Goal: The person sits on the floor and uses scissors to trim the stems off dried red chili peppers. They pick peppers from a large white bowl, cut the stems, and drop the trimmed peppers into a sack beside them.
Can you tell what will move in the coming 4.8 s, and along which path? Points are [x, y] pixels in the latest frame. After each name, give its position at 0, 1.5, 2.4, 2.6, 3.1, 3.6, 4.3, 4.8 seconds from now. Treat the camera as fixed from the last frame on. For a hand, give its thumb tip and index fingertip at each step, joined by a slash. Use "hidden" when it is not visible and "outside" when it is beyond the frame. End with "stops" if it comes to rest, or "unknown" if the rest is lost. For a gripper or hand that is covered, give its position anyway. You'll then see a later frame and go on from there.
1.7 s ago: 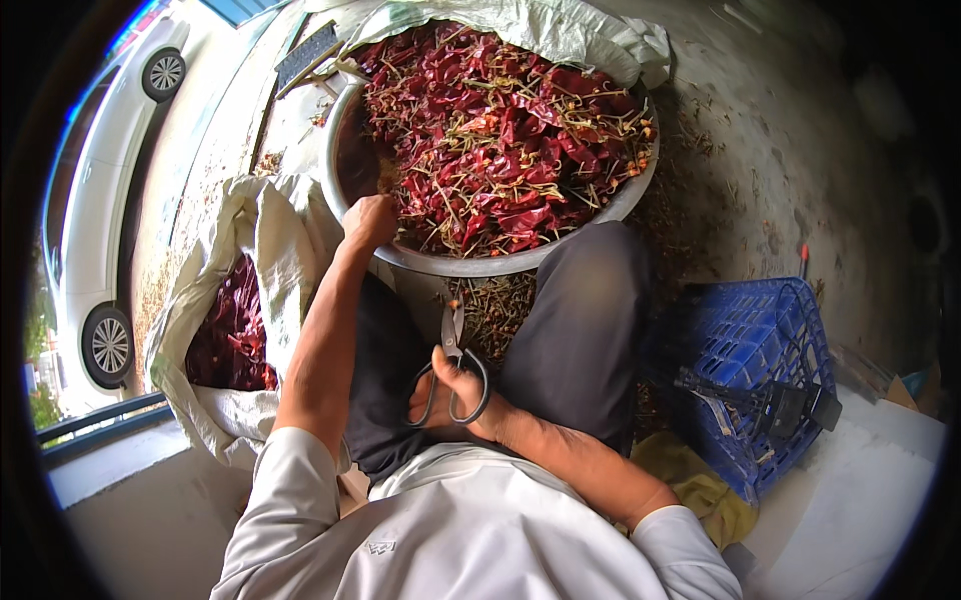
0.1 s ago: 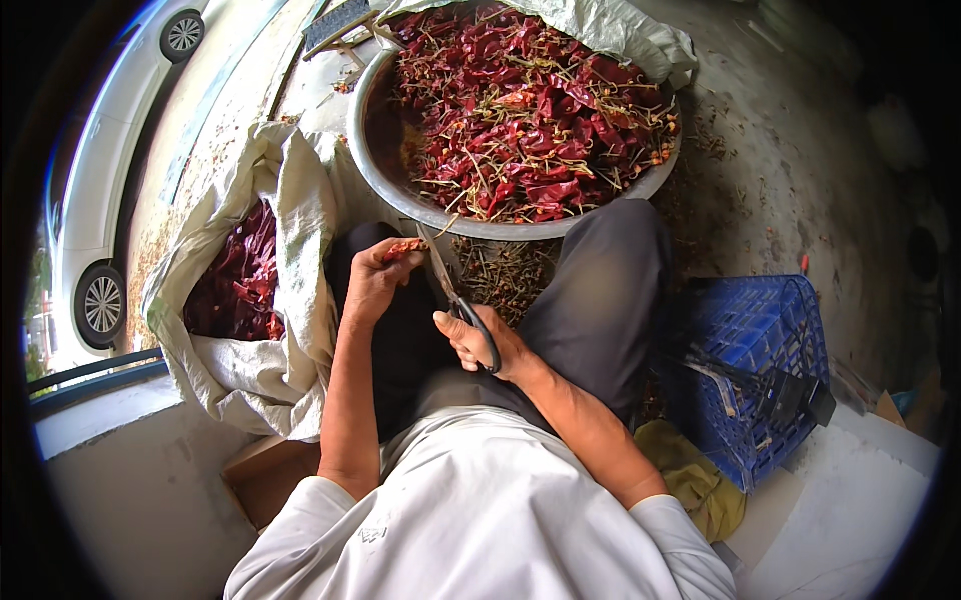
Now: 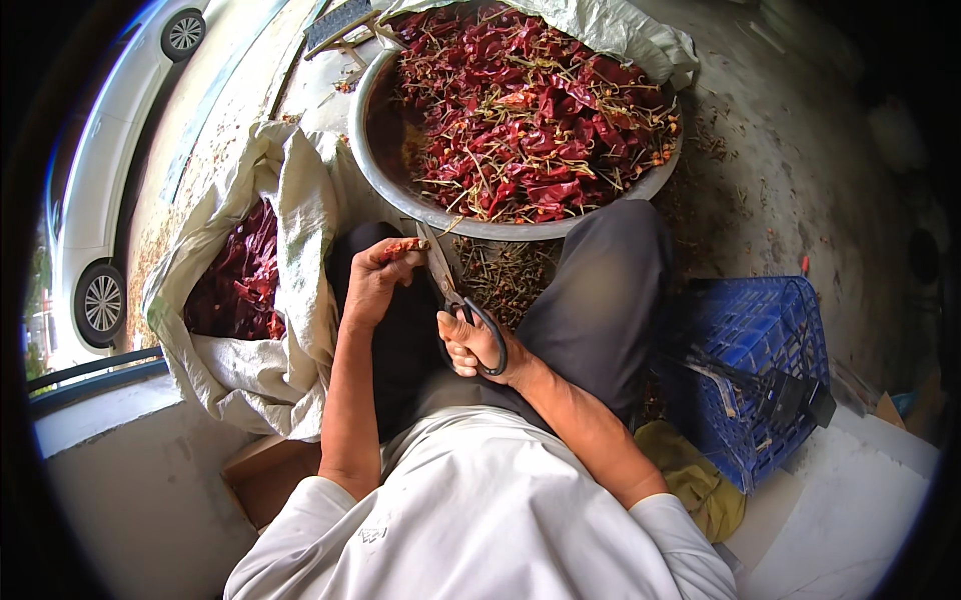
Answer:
black-handled metal scissors: [452, 297] [449, 331] [466, 286] [480, 251] [487, 134] [596, 53] [692, 97] [659, 93]
left hand: [416, 256]/[420, 247] [466, 192]/[459, 188] [420, 93]/[417, 96] [429, 92]/[428, 89] [448, 97]/[444, 87] [439, 97]/[439, 92] [443, 153]/[429, 160] [432, 126]/[431, 125]
right hand: [443, 317]/[461, 341] [459, 353]/[477, 344] [445, 320]/[459, 291] [460, 272]/[483, 256] [483, 146]/[505, 134] [585, 45]/[572, 58] [715, 82]/[691, 83] [657, 65]/[640, 81]

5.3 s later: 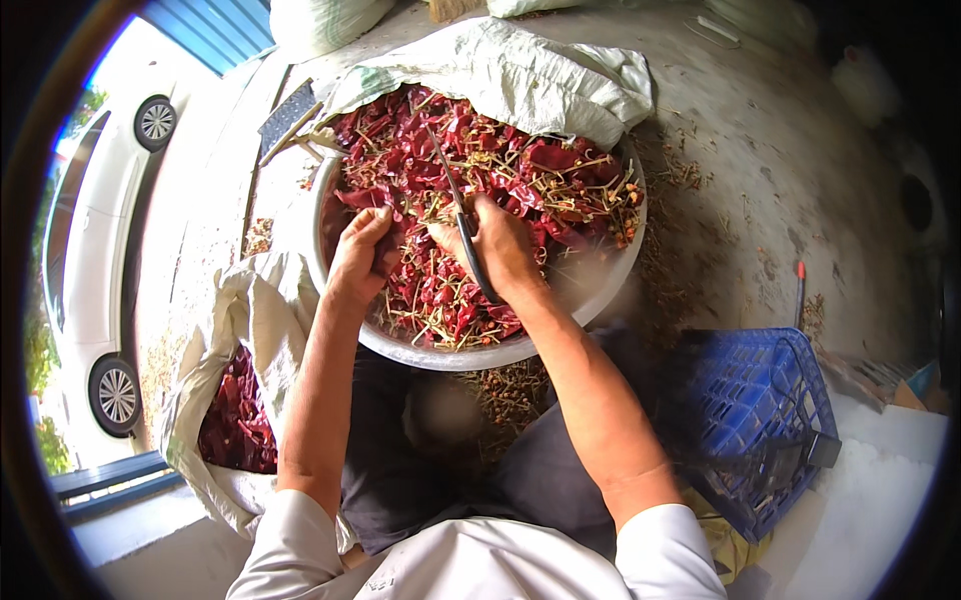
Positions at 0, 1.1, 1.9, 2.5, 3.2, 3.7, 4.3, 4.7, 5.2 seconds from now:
black-handled metal scissors: [459, 214] [509, 186] [459, 241] [445, 245] [612, 157] [589, 153] [519, 175] [549, 160] [526, 170]
dried red chili pepper: [368, 198] [420, 219] [395, 203] [398, 191] hidden hidden hidden hidden hidden
left hand: [388, 207]/[387, 217] [435, 231]/[435, 228] [405, 207]/[412, 208] [392, 195]/[397, 201] [392, 198]/[382, 214] [435, 240]/[434, 233] [381, 205]/[379, 201] [426, 264]/[430, 247] [392, 226]/[390, 219]
right hand: [431, 228]/[462, 228] [511, 199]/[511, 199] [449, 253]/[473, 241] [425, 256]/[437, 273] [651, 142]/[601, 140] [590, 135]/[558, 140] [495, 170]/[507, 198] [529, 143]/[522, 161] [494, 159]/[510, 188]

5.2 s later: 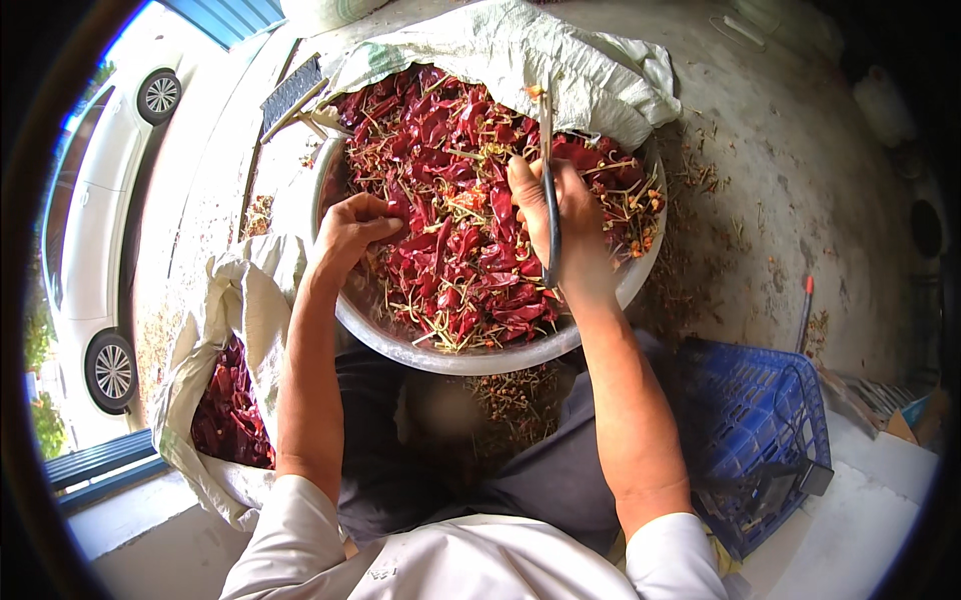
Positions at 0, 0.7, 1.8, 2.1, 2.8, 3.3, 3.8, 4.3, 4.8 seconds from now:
black-handled metal scissors: [547, 174] [525, 188] [481, 225] [458, 244] [470, 245] [525, 190] [462, 245] [452, 248] [453, 257]
dried red chili pepper: [395, 210] [424, 207] [393, 182] [396, 189] [403, 186] [400, 192] hidden hidden hidden
left hand: [395, 220]/[393, 212] [437, 207]/[433, 202] [398, 189]/[403, 173] [402, 201]/[408, 189] [408, 196]/[415, 191] [404, 202]/[410, 188] [403, 204]/[412, 207] [403, 213]/[416, 212] [405, 214]/[416, 212]
right hand: [513, 162]/[527, 191] [491, 200]/[501, 192] [443, 237]/[483, 234] [435, 264]/[474, 242] [447, 253]/[446, 267] [485, 208]/[504, 199] [436, 274]/[480, 232] [430, 277]/[475, 245] [430, 276]/[472, 264]

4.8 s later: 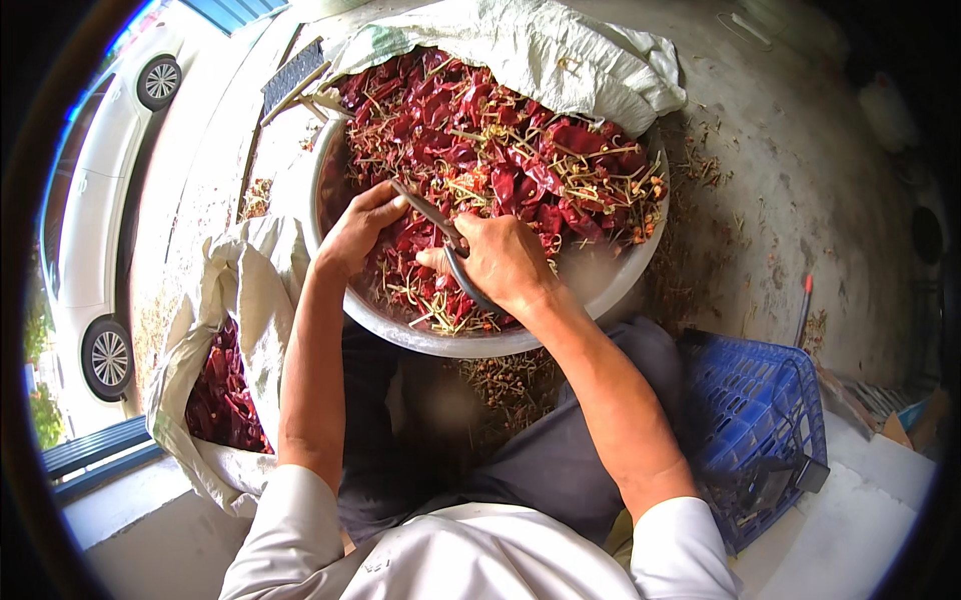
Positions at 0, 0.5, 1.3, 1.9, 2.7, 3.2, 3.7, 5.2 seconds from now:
black-handled metal scissors: [452, 238] [482, 198] [501, 196] [446, 248] [611, 144] [541, 169] [448, 239] [446, 236]
dried red chili pepper: hidden hidden hidden hidden hidden [384, 193] [344, 197] [375, 208]
left hand: [405, 196]/[416, 193] [404, 227]/[399, 216] [396, 220]/[388, 212] [396, 227]/[386, 214] [390, 208]/[390, 210] [395, 213]/[391, 208] [346, 197]/[347, 194] [404, 208]/[404, 203]
right hand: [429, 257]/[472, 246] [447, 207]/[469, 221] [465, 198]/[500, 214] [426, 272]/[467, 247] [659, 137]/[596, 131] [527, 150]/[512, 184] [424, 266]/[470, 232] [452, 250]/[468, 229]

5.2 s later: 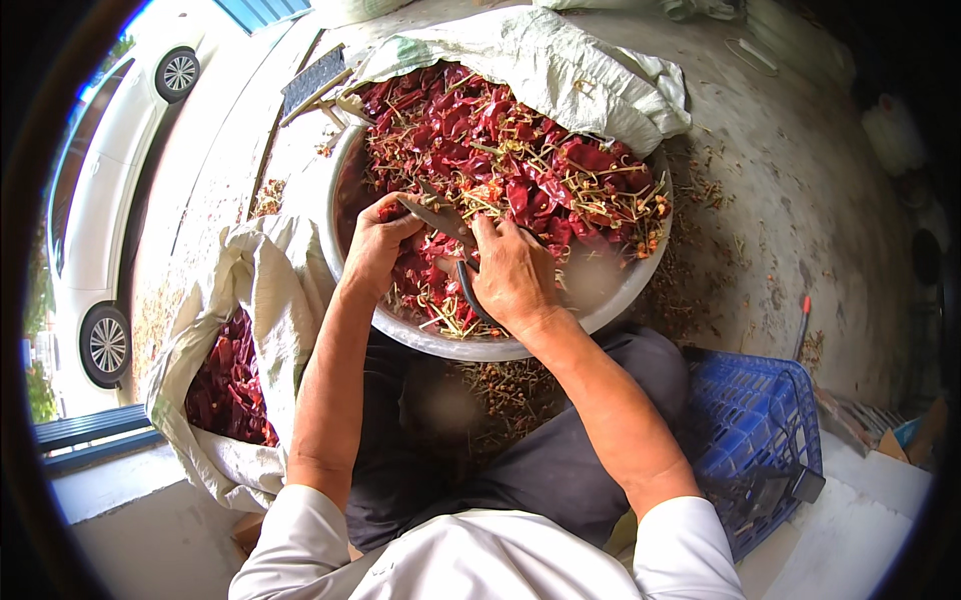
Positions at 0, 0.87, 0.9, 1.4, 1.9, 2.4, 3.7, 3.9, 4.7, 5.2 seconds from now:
black-handled metal scissors: [463, 240] [604, 179] [600, 173] [576, 160] [561, 164] [514, 192] [494, 212] [497, 197] [510, 189] [460, 225]
dried chili pepper with long pale stem: hidden hidden hidden hidden hidden [439, 216] [405, 192] [410, 194] [426, 218] [392, 187]
left hand: [424, 211]/[425, 206] [448, 140]/[448, 136] [397, 155]/[399, 150] [338, 241]/[332, 223] [449, 233]/[443, 221] [453, 235]/[448, 220] [398, 183]/[402, 183] [400, 193]/[399, 191] [448, 228]/[448, 220] [407, 192]/[416, 196]
right hand: [467, 253]/[484, 235] [599, 150]/[584, 185] [592, 148]/[579, 184] [538, 136]/[540, 159] [525, 159]/[524, 168] [480, 197]/[500, 203] [466, 225]/[483, 224] [460, 219]/[480, 208] [471, 195]/[489, 192] [452, 249]/[482, 238]

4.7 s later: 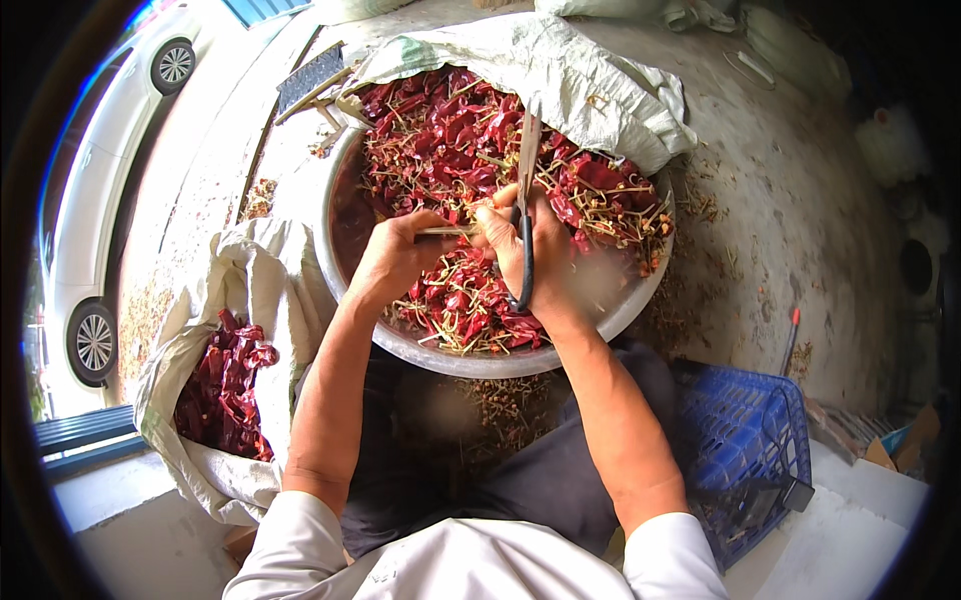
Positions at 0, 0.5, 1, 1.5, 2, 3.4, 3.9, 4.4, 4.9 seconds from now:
black-handled metal scissors: [522, 207] [466, 240] [470, 255] [640, 186] [627, 187] [488, 239] [475, 249] [470, 250] [494, 222]
dried chili pepper with long pale stem: [431, 231] [395, 197] [415, 207] hidden hidden hidden hidden hidden hidden
left hand: [453, 243]/[453, 234] [411, 204]/[420, 208] [429, 218]/[435, 219] [413, 216]/[422, 206] [435, 222]/[426, 209] [416, 206]/[414, 194] [417, 205]/[421, 198] [421, 209]/[424, 208] [410, 195]/[412, 192]
right hand: [482, 212]/[499, 209] [458, 266]/[488, 254] [450, 269]/[474, 270] [670, 174]/[626, 169] [653, 174]/[603, 169] [461, 262]/[499, 247] [452, 269]/[489, 251] [448, 271]/[488, 252] [469, 237]/[505, 244]

